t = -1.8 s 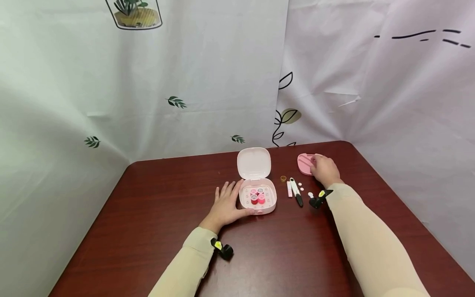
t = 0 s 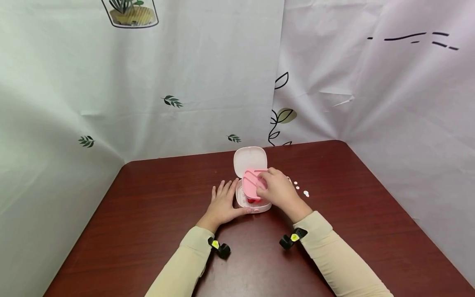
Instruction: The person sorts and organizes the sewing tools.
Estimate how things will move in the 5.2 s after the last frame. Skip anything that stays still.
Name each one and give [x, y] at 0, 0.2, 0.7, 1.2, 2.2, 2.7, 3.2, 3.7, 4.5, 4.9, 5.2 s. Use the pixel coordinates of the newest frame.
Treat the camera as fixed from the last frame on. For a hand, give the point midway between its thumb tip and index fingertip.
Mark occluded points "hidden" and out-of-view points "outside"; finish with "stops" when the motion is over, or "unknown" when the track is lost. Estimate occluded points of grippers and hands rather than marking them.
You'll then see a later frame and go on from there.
pink divided tray: [255, 184] [253, 188] [251, 193] stops
white thread snips with black cap: [291, 189] [291, 189] [291, 189] [291, 189] [291, 189] [291, 189] [289, 182] [288, 181] [268, 182] [258, 185] [252, 189]
right hand: [257, 184] [254, 188] [250, 193] [250, 194] [270, 173] [286, 182] [287, 188] [288, 186] [268, 185] [259, 190] [254, 194]

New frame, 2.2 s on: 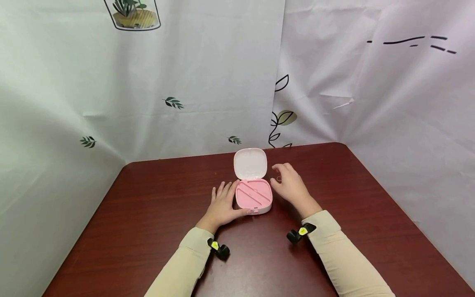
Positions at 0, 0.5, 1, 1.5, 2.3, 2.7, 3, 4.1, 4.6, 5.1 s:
white thread snips with black cap: [291, 189] [291, 189] [288, 183] [288, 182] [268, 183] [258, 186] [252, 190] [250, 190] [249, 190] [254, 193]
right hand: [270, 175] [286, 184] [287, 190] [288, 187] [268, 186] [259, 191] [254, 195] [250, 196] [250, 195] [257, 186]

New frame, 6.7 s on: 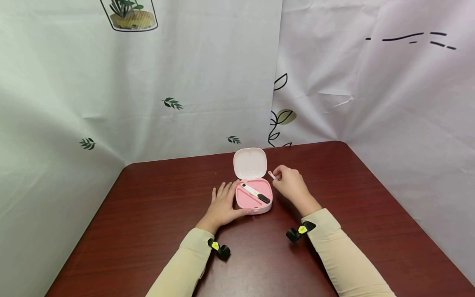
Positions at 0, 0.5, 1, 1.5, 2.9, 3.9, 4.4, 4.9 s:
white needle tube: [272, 176] [262, 177] [254, 185] stops
gold thimble ring: [280, 178] [280, 178] [280, 178] [280, 178] [279, 177] [262, 178] stops
right hand: [274, 179] [263, 179] [254, 185] [253, 185] [276, 177] [257, 180] [255, 183] [255, 184]

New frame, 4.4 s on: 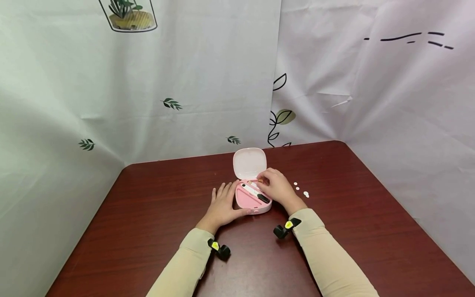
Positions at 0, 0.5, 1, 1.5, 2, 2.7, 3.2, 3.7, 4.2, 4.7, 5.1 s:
white needle threader: [306, 194] [306, 194] [306, 194] [306, 194] [306, 194] [305, 194] [305, 194] [306, 192] [305, 183] [284, 181] [263, 182]
right hand: [255, 183] [254, 184] [255, 183] [257, 182] [256, 182] [290, 175] [306, 195] [307, 195] [307, 186] [286, 181] [263, 183]

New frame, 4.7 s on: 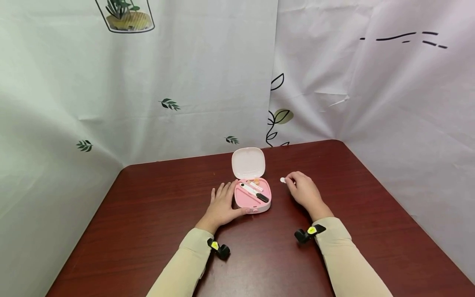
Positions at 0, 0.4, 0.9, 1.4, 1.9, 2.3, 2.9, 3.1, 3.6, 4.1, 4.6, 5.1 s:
white needle threader: [283, 180] [262, 181] [242, 192] stops
right hand: [284, 180] [261, 183] [243, 194] [242, 197] [241, 200] [239, 198] [239, 196] [239, 197] [249, 182] [247, 198] stops

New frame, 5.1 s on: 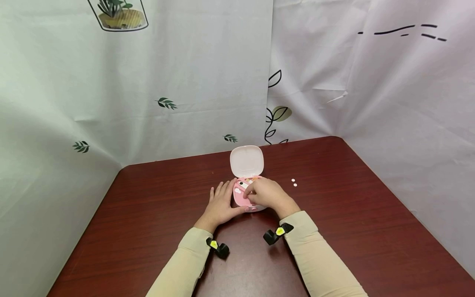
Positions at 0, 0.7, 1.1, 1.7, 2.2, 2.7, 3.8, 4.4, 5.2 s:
small white button: [293, 181] hidden hidden hidden hidden hidden [250, 182] hidden hidden
right hand: [244, 199] [265, 172] [288, 177] [291, 183] [294, 184] [294, 186] [248, 184] [234, 199] [235, 199]

